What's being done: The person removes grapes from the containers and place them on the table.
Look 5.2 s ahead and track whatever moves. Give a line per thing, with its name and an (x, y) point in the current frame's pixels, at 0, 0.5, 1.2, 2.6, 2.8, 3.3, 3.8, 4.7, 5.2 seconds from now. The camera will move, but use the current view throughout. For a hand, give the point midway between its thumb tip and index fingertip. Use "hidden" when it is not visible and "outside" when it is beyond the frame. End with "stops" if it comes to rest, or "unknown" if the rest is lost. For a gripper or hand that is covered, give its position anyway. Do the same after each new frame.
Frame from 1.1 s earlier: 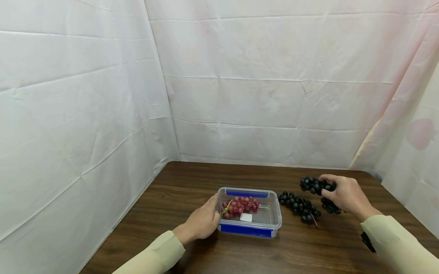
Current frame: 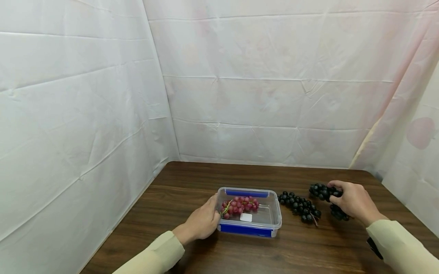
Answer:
bunch of black grapes: (331, 196) (332, 201) (333, 204) stops
right hand: (330, 193) (332, 197) (334, 202) (330, 191) (325, 189) (312, 189) (300, 191) (279, 193) (268, 197)

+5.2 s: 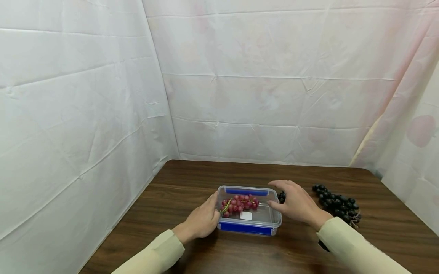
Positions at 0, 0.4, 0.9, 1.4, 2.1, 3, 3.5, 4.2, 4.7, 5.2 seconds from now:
right hand: (268, 195) (260, 198) (254, 199) (248, 201) (242, 202) (237, 205) (236, 207) (236, 210) (239, 211) (241, 205)

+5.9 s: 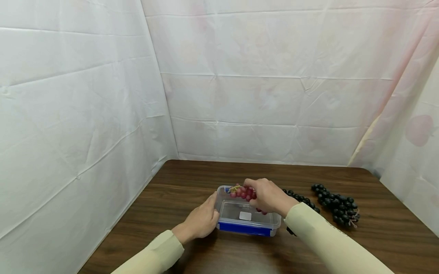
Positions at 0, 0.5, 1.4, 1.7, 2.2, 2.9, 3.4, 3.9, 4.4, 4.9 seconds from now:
bunch of red grapes: (249, 196) (257, 193) (274, 196) (279, 198) (289, 201) (296, 205) (301, 209) (305, 214) (305, 221) (306, 227)
right hand: (247, 200) (255, 197) (272, 199) (279, 202) (287, 205) (296, 209) (302, 214) (305, 220) (303, 226) (305, 233)

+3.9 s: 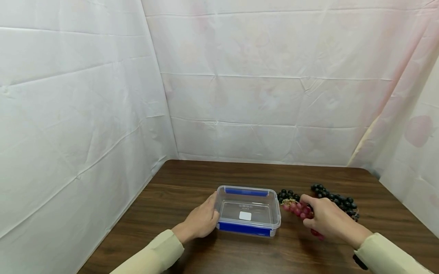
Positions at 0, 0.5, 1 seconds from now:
bunch of red grapes: (305, 214) (305, 221) (306, 227)
right hand: (305, 220) (303, 225) (305, 233)

